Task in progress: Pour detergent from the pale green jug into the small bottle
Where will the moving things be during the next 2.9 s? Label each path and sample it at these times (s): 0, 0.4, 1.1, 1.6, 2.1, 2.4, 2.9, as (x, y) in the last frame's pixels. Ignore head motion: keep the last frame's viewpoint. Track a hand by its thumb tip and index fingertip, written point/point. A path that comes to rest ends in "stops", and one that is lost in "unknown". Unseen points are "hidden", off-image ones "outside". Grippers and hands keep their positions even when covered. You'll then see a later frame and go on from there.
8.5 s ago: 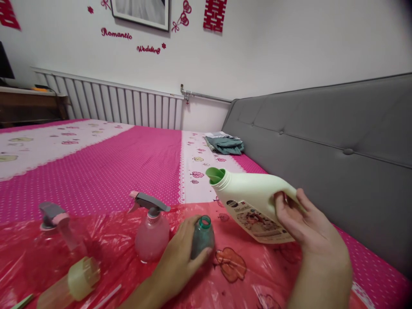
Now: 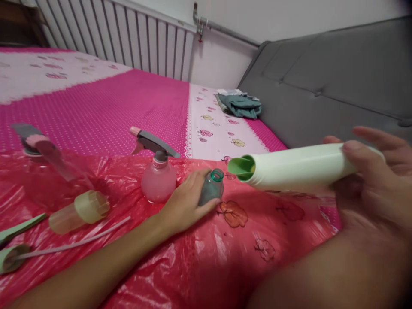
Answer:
pale green detergent jug: (310, 171) (300, 169) (312, 164) (300, 165) (299, 164) (298, 163) (301, 161)

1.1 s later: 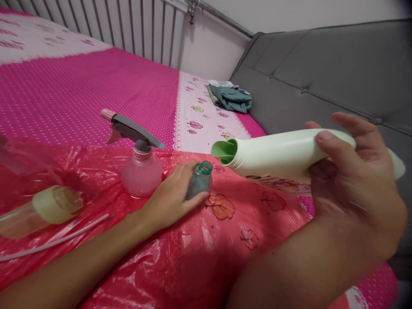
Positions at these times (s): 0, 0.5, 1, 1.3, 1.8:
pale green detergent jug: (296, 157) (286, 158) stops
right hand: (322, 135)/(330, 116) (321, 138)/(327, 116) (323, 137)/(317, 120) (313, 143)/(324, 114) (326, 137)/(350, 110)

